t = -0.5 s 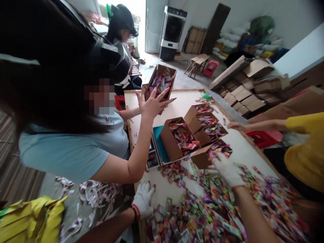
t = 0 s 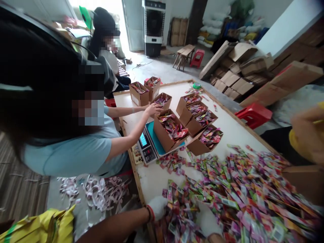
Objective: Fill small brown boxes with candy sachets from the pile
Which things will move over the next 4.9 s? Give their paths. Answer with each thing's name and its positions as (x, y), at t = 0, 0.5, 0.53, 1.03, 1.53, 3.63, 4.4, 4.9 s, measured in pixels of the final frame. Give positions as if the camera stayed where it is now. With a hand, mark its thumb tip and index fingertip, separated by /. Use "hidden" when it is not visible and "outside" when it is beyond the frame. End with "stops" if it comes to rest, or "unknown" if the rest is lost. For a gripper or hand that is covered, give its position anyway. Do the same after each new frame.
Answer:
handful of candy sachets: hidden hidden hidden (177, 129) (226, 173) hidden hidden hidden
right hand: (197, 209)/(190, 204) (191, 140)/(189, 129) (189, 134)/(187, 122) (177, 124)/(174, 125) (233, 170)/(227, 170) unknown

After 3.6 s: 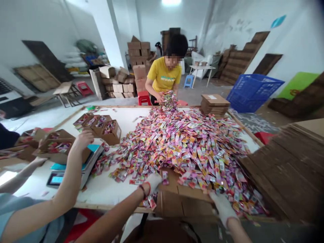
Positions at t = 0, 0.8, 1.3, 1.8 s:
small brown cardboard box: (186, 187) (187, 184) (189, 193) (181, 189)
left hand: (165, 167)/(165, 168) (165, 172)/(160, 161) (173, 187)/(170, 170) (172, 181)/(173, 175)
right hand: (209, 189)/(209, 195) (217, 191)/(214, 181) unknown

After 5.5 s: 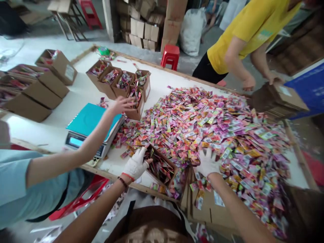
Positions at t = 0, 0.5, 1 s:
small brown cardboard box: (160, 167) (157, 173) (155, 173)
handful of candy sachets: (201, 157) (177, 159) (156, 166)
left hand: (150, 158)/(148, 146) (136, 130)/(143, 128) (148, 170)/(148, 165)
right hand: (199, 163)/(199, 147) (183, 171)/(179, 160) (161, 176)/(156, 172)

